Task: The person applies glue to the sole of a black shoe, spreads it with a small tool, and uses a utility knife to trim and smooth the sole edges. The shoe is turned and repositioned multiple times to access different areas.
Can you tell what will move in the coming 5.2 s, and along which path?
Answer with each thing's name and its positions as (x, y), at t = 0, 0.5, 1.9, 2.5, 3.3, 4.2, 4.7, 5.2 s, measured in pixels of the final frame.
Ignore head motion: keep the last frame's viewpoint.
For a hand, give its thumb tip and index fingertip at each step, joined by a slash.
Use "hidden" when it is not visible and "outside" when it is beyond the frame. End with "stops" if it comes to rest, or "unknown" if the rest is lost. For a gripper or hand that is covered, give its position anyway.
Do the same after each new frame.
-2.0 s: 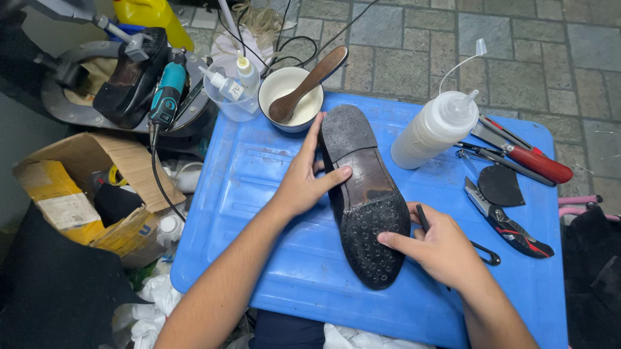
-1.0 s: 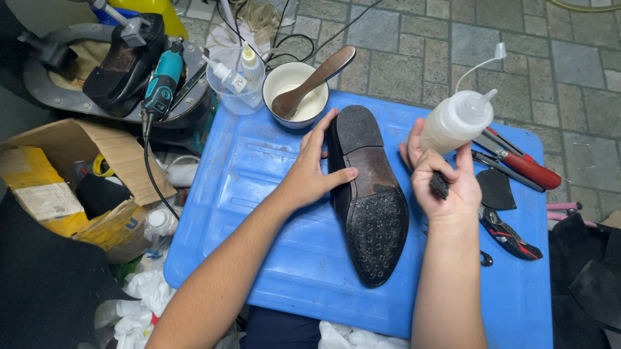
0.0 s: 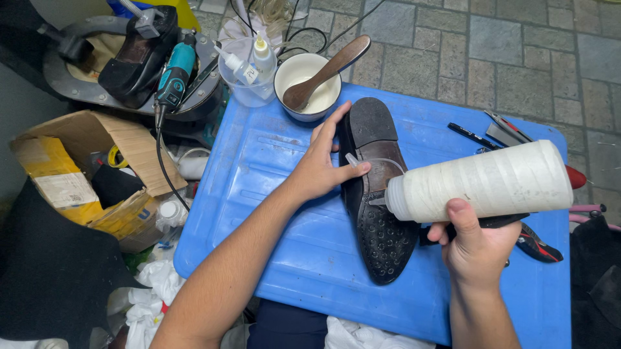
large white squeeze bottle: (477, 184) (473, 185) (472, 215) (473, 242) (483, 256) (469, 176) (459, 134) (457, 138)
small black brush: (475, 226) (473, 226) (476, 256) (480, 280) (492, 293) (458, 233) (442, 200) (474, 263)
left hand: (369, 170)/(345, 103) (369, 170)/(344, 103) (369, 169)/(344, 103) (368, 169)/(345, 103) (369, 169)/(346, 102) (364, 165)/(329, 136) (354, 159)/(338, 134) (356, 156)/(343, 132)
right hand: (456, 198)/(459, 188) (450, 197)/(455, 186) (447, 233)/(456, 210) (445, 258)/(456, 231) (454, 270)/(465, 253) (492, 168)/(450, 163) (479, 142)/(403, 152) (511, 246)/(466, 243)

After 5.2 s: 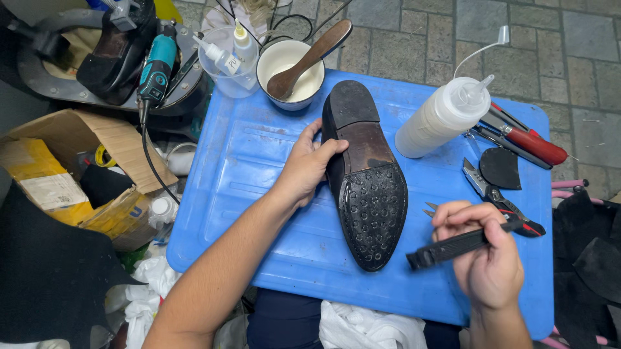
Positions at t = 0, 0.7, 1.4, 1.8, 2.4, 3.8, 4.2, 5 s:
small black brush: (464, 242) (447, 260) (423, 220) (412, 202) (393, 215) (396, 226) (409, 222) (405, 235)
left hand: (343, 142)/(331, 119) (345, 142)/(333, 118) (345, 146)/(334, 119) (351, 154)/(329, 121) (355, 157)/(331, 118) (357, 158)/(331, 118) (352, 159)/(330, 117) (349, 157)/(334, 112)
right hand: (499, 223)/(455, 224) (439, 270)/(441, 257) (414, 231)/(417, 214) (394, 204)/(402, 191) (377, 210)/(384, 197) (377, 218)/(382, 208) (386, 222)/(393, 209) (385, 227)/(393, 216)

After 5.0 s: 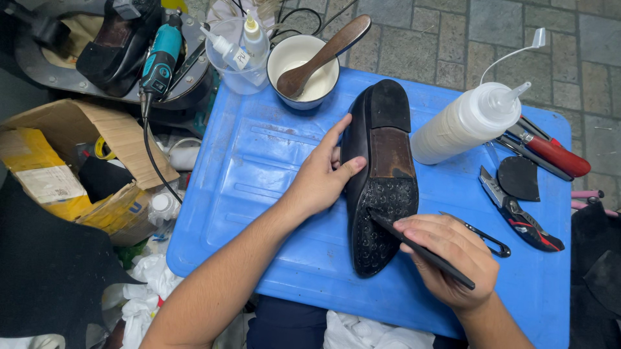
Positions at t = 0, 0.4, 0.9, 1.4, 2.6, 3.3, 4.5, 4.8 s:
small black brush: (422, 249) (434, 228) (412, 230) (422, 233) (405, 251) (414, 264) (399, 295) (396, 271)
left hand: (362, 164)/(348, 115) (365, 153)/(353, 110) (364, 154)/(353, 110) (366, 159)/(352, 110) (365, 161)/(352, 112) (365, 159)/(350, 112) (361, 159)/(344, 151) (366, 159)/(347, 160)
right hand: (400, 240)/(410, 229) (410, 224)/(420, 210) (393, 224)/(399, 212) (398, 229)/(407, 215) (386, 245)/(393, 231) (395, 262)/(401, 250) (383, 290)/(384, 271) (386, 266)/(386, 251)

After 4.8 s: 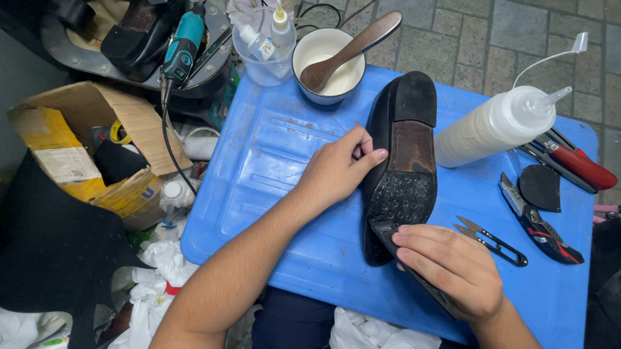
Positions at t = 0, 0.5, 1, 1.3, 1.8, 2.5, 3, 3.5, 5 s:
black leather shoe: (400, 168) (396, 166) (404, 157) (404, 150) (400, 144) stops
small black brush: (413, 269) (450, 283) (461, 256) (458, 215) (440, 270) (458, 296) (452, 292) (451, 288) (460, 268)
left hand: (385, 155)/(365, 155) (383, 147)/(355, 135) (384, 130)/(359, 124) (379, 109)/(360, 109) (369, 107)/(355, 107) (364, 104)/(353, 103) (358, 103)/(350, 101) stops
right hand: (402, 264)/(404, 248) (420, 272)/(430, 259) (437, 258)/(442, 247) (439, 222)/(443, 209) (410, 251)/(427, 241) (426, 282)/(443, 269) (445, 296)/(436, 267) (440, 293)/(433, 265) (461, 269)/(454, 282)

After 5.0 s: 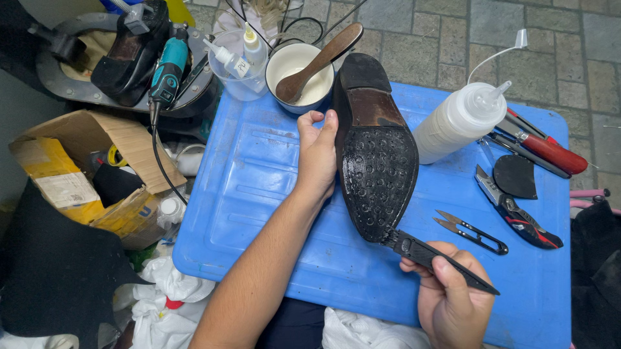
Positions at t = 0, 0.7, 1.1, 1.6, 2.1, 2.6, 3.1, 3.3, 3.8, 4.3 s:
black leather shoe: (375, 147) (375, 148) (375, 149) (375, 148) (370, 157) stops
small black brush: (441, 262) (466, 282) (408, 303) (445, 299) (449, 234) (420, 241) (417, 234) (423, 239) (411, 242) (425, 241)
left hand: (330, 113)/(326, 115) (331, 115)/(327, 116) (331, 114)/(326, 116) (329, 115)/(325, 116) (340, 131)/(330, 127) (344, 138)/(331, 134) stops
right hand: (442, 263)/(436, 276) (448, 278)/(464, 276) (408, 315)/(406, 286) (422, 293)/(429, 273) (435, 243)/(447, 231) (411, 242)/(424, 248) (414, 236)/(425, 241) (415, 242)/(426, 247) (409, 244)/(418, 248) (418, 244)/(426, 248)

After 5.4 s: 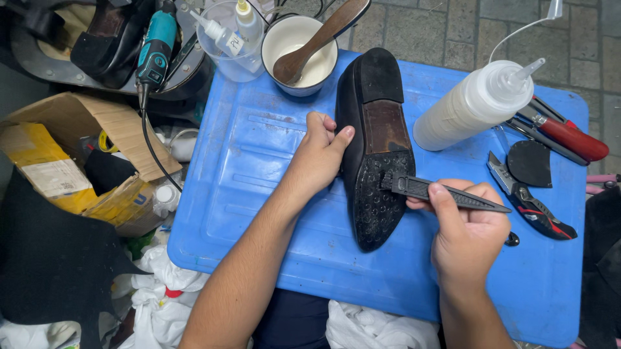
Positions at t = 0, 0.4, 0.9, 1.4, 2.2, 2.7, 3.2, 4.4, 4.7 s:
black leather shoe: (376, 149) (373, 151) (375, 151) (373, 151) (372, 152) (368, 153) (372, 154) (394, 155) (393, 156)
large white squeeze bottle: (473, 106) (473, 106) (473, 106) (473, 106) (473, 106) (473, 106) (455, 104) (553, 149) (546, 149)
small black brush: (444, 194) (440, 183) (434, 215) (422, 246) (475, 215) (457, 192) (448, 165) (547, 191) (541, 191)
left hand: (349, 128)/(331, 128) (348, 129)/(331, 129) (348, 131)/(330, 125) (346, 131)/(330, 126) (345, 130)/(325, 127) (338, 129)/(323, 115) (336, 129)/(324, 113) (358, 136)/(336, 122) (358, 135)/(335, 122)
right hand: (432, 186)/(440, 200) (426, 176)/(437, 188) (429, 211)/(443, 219) (415, 256)/(426, 240) (460, 218)/(478, 208) (503, 136)/(446, 146) (491, 109)/(436, 102) (501, 166)/(534, 136) (494, 166)/(528, 138)

